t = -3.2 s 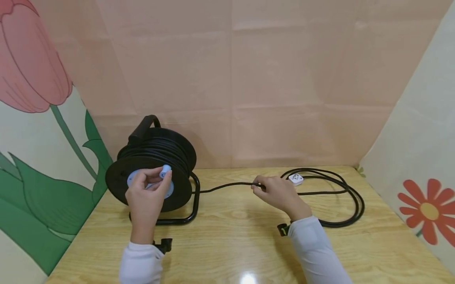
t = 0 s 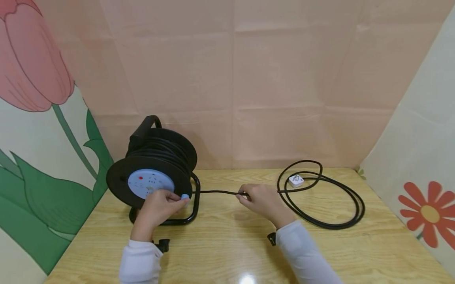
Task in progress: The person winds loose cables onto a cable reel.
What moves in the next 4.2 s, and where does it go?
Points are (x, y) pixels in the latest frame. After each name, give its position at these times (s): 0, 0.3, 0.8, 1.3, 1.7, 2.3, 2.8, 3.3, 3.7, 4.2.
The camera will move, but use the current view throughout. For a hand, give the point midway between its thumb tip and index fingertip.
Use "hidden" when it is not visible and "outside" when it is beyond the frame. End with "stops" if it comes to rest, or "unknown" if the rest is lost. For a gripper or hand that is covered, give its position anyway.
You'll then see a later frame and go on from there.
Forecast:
black power cable with white plug: (286, 191) (285, 192) (285, 192) (285, 186) (278, 188) (276, 184) (275, 185) (277, 186) (300, 176) hidden
left hand: (196, 203) (195, 206) (190, 212) (186, 218) (179, 218) (169, 218) (160, 216) (154, 215) (153, 214) unknown
right hand: (250, 196) (248, 197) (249, 200) (250, 197) (246, 201) (243, 206) (245, 204) (249, 207) (273, 194) unknown

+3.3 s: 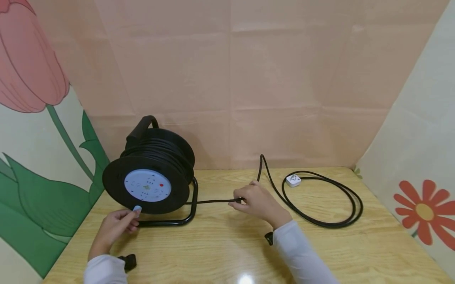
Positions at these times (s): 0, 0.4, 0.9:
black power cable with white plug: (274, 185) (296, 175) hidden
right hand: (247, 206) (270, 193) unknown

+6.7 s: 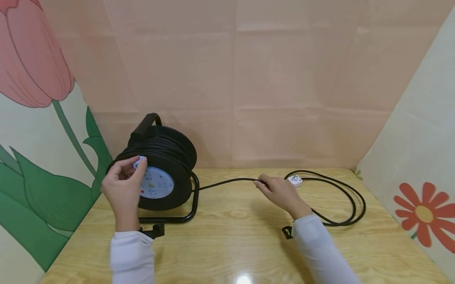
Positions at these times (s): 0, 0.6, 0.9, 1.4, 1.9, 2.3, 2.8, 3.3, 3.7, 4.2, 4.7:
black power cable with white plug: (286, 178) (284, 183) (283, 185) (283, 186) (283, 186) (284, 188) (284, 190) (283, 190) (279, 193) (275, 191) (272, 187)
left hand: (153, 158) (165, 160) (169, 162) (180, 167) (187, 173) (190, 176) (193, 180) (197, 190) (198, 198) (194, 204) (192, 210)
right hand: (267, 186) (261, 188) (259, 190) (258, 194) (262, 195) (259, 196) (258, 195) (257, 196) (249, 200) (251, 200) (256, 201)

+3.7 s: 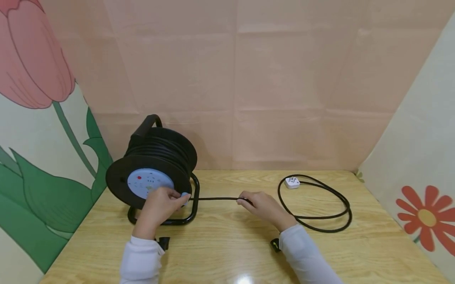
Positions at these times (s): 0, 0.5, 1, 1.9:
black power cable with white plug: (280, 196) (276, 194) (273, 190) hidden
left hand: (198, 200) (194, 206) (192, 213) unknown

